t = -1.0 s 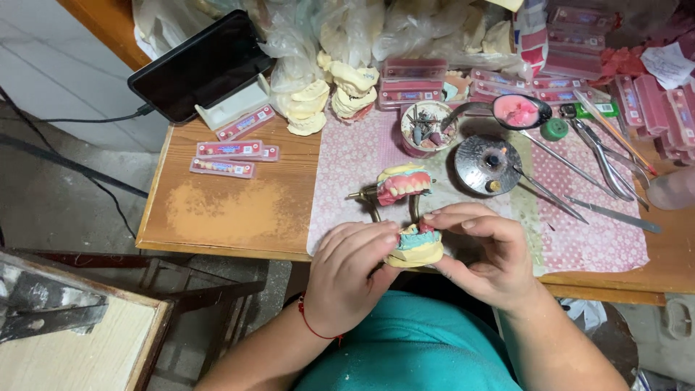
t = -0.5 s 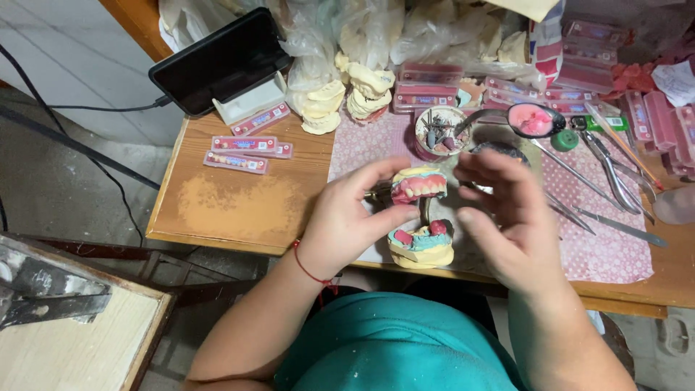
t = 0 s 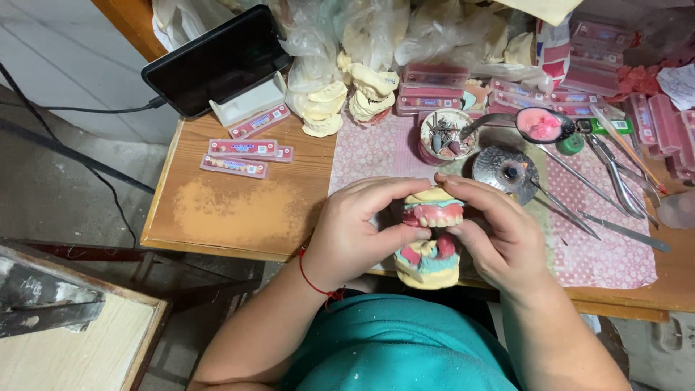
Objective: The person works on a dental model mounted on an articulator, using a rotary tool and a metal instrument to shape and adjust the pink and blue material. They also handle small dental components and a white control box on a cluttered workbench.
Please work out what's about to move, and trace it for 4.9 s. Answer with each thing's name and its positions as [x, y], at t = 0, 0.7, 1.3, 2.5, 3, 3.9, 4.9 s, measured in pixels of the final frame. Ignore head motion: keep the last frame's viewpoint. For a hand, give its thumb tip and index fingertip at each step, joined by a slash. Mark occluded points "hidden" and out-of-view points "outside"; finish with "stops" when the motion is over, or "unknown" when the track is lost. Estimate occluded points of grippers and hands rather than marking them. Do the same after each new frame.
left hand: [428, 233]/[426, 187] [423, 251]/[427, 251] [407, 243]/[419, 244] [404, 243]/[411, 240] [401, 245]/[411, 247] [409, 238]/[414, 248] [410, 243]/[409, 227]
right hand: [443, 225]/[447, 187] [449, 241]/[456, 207] [450, 241]/[453, 211] [444, 242]/[446, 211] stops

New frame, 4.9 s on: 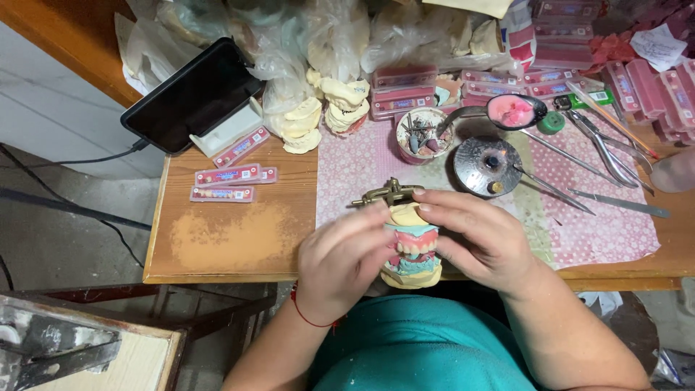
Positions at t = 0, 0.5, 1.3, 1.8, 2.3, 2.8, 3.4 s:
left hand: [395, 247]/[392, 232] [397, 230]/[398, 191] [398, 226]/[397, 189] [396, 226]/[396, 186] [396, 225]/[397, 187] [395, 231]/[395, 188] [381, 231]/[393, 200]
right hand: [431, 243]/[423, 211] [430, 237]/[423, 198] [414, 233]/[412, 200] [414, 230]/[413, 201] [417, 231]/[413, 199] [430, 251]/[419, 195] [423, 273]/[422, 204]

